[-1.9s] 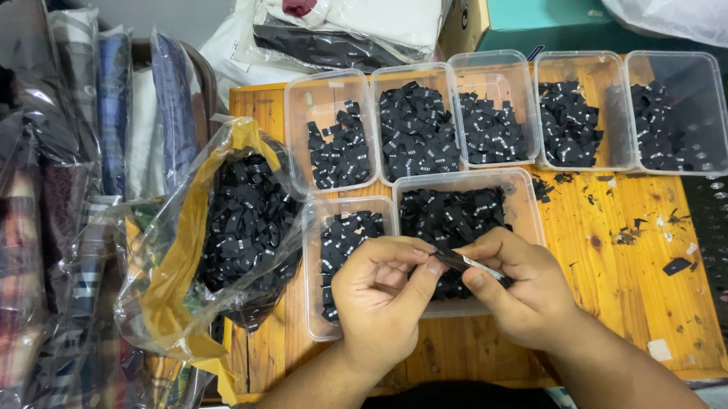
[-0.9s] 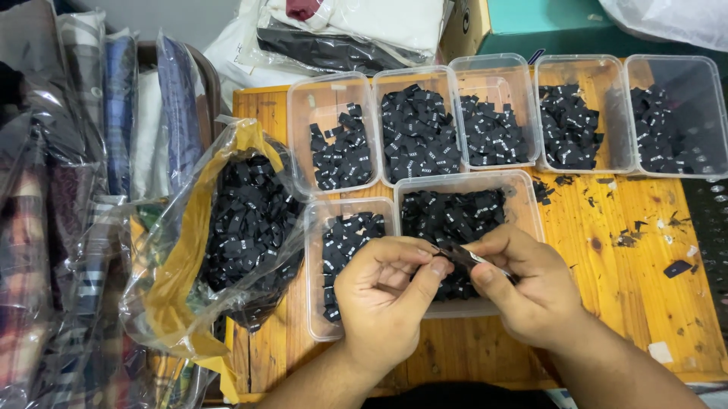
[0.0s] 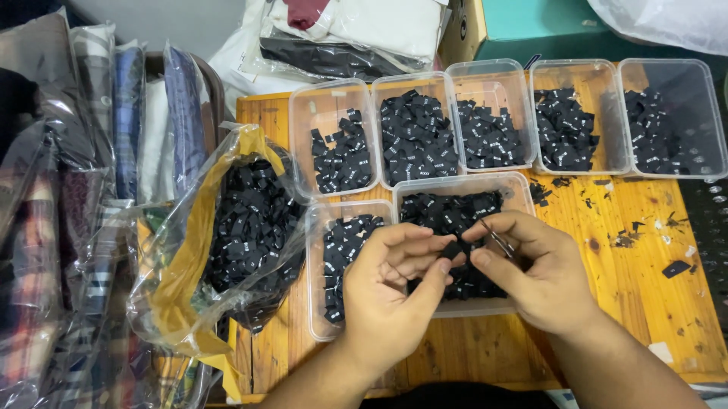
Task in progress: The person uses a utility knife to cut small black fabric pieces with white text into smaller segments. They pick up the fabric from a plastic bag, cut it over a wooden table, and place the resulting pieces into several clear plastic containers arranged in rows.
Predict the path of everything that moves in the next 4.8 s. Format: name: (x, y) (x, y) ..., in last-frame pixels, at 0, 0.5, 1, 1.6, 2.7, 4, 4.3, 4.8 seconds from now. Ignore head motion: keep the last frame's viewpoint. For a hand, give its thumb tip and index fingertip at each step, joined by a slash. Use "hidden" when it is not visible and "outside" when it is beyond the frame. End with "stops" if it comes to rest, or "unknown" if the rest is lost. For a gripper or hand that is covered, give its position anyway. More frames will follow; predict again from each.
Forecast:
black and silver thread snips: (500, 241) (513, 225) (514, 192) (478, 181) (460, 159) (543, 215) (553, 227) (529, 242)
left hand: (446, 267)/(429, 236) (422, 249)/(415, 230) (490, 305)/(455, 319) (475, 304)/(453, 315) (433, 276)/(440, 275) (449, 238)/(449, 241) (476, 245)/(485, 239) (491, 258)/(490, 229)
right hand: (477, 253)/(473, 237) (486, 238)/(489, 244) (485, 201)/(491, 211) (456, 197)/(480, 215) (442, 168)/(470, 191) (515, 204)/(521, 197) (517, 222)/(520, 213) (500, 240)/(498, 238)

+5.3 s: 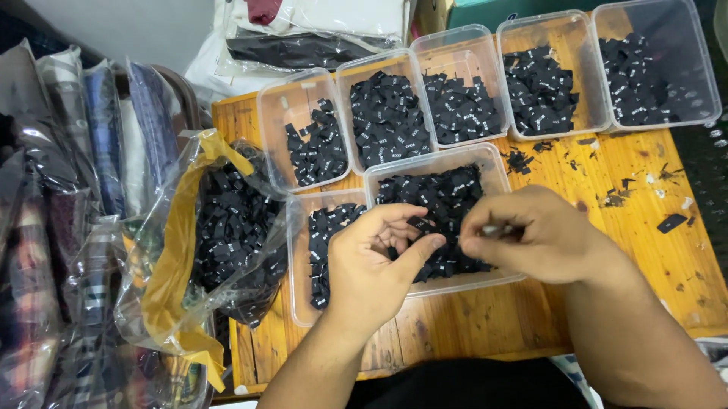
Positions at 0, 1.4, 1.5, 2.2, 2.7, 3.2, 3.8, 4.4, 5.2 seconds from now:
black and silver thread snips: (496, 231) (479, 215) (480, 217) (481, 222) (499, 229) (488, 225) (448, 229) (443, 240) (442, 241)
small black fabric label: hidden hidden hidden hidden hidden (434, 240) (402, 224) (402, 233) (403, 234)
left hand: (441, 237)/(425, 214) (435, 241)/(428, 222) (426, 237)/(424, 221) (421, 234)/(402, 206) (421, 239)/(396, 203) (437, 251)/(435, 223) (398, 231)/(398, 231) (401, 237)/(400, 232) (400, 239)/(401, 234)
right hand: (463, 247)/(467, 248) (442, 228)/(448, 232) (448, 224)/(440, 223) (444, 234)/(446, 234) (456, 236)/(451, 234) (447, 234)/(451, 233) (447, 237)/(436, 220) (439, 252)/(430, 228) (439, 252)/(432, 228)

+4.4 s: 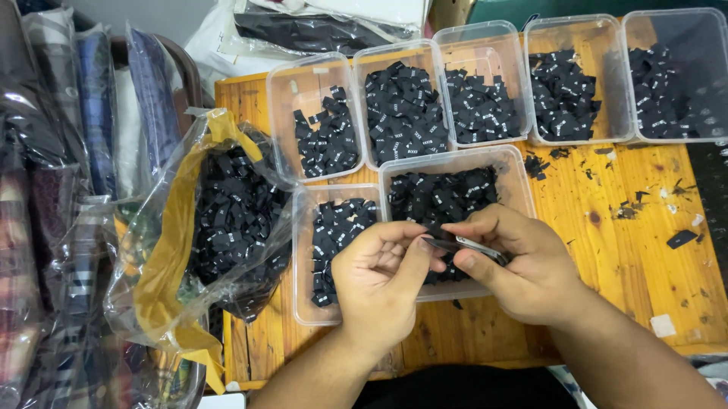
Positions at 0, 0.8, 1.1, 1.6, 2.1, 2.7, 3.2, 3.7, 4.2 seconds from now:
black and silver thread snips: (465, 245) (465, 246) (463, 246) (464, 247) (466, 247) (467, 248) (468, 250) (468, 250) (476, 256)
left hand: (426, 240)/(425, 235) (425, 242)/(425, 237) (425, 243)/(424, 237) (425, 244)/(424, 238) (427, 244)/(425, 239) (429, 247)/(427, 241) (433, 253)/(431, 247) (433, 252)/(432, 252) (430, 251)/(431, 246)

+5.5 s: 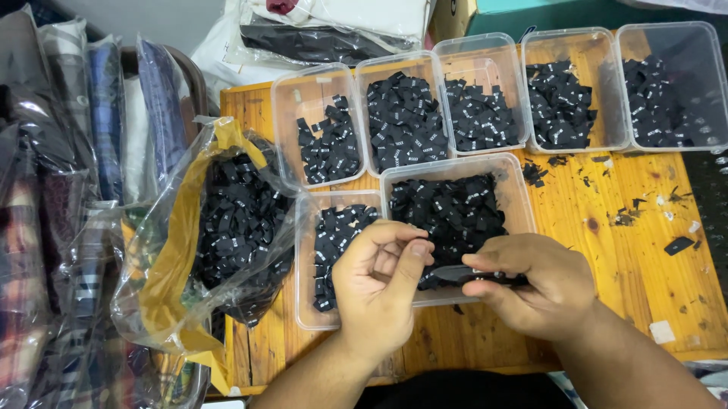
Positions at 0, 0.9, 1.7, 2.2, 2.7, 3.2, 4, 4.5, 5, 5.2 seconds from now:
black and silver thread snips: (475, 275) (472, 271) (472, 266) (475, 265) (476, 259) (473, 263) (476, 255) (469, 239) (471, 242) (473, 247)
right hand: (469, 290)/(474, 259) (465, 285)/(472, 260) (463, 285)/(471, 250) (464, 281)/(473, 239) (465, 281)/(465, 239) (468, 276)/(462, 246) (459, 271)/(483, 237) (466, 260)/(476, 225) (467, 255)/(474, 232) (466, 261)/(473, 233)

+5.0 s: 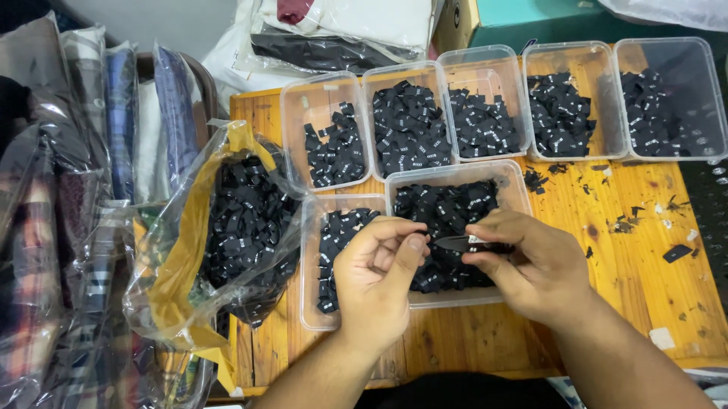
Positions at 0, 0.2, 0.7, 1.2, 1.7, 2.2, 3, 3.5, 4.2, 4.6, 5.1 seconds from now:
black and silver thread snips: (473, 243) (475, 248) (489, 232) (489, 236) (492, 236) (479, 233) (467, 240) (469, 237) (465, 245) (468, 241) (469, 239)
small black fabric label: (429, 233) (428, 233) (430, 238) (435, 248) (441, 247) (426, 251) (419, 226) (417, 226) (423, 232) stops
left hand: (416, 238)/(423, 230) (416, 237)/(423, 231) (419, 242)/(426, 235) (429, 252)/(430, 239) (437, 254)/(435, 245) (423, 253)/(409, 257) (420, 241)/(410, 218) (417, 241)/(404, 219) (421, 241)/(418, 220) (419, 239)/(420, 232) (423, 243)/(422, 233)
right hand: (469, 256)/(476, 234) (468, 262)/(475, 234) (486, 252)/(489, 211) (487, 258)/(497, 228) (492, 257)/(501, 227) (490, 248)/(487, 228) (474, 258)/(468, 232) (478, 250)/(470, 230) (475, 260)/(468, 238) (477, 256)/(473, 232) (480, 253)/(476, 236)

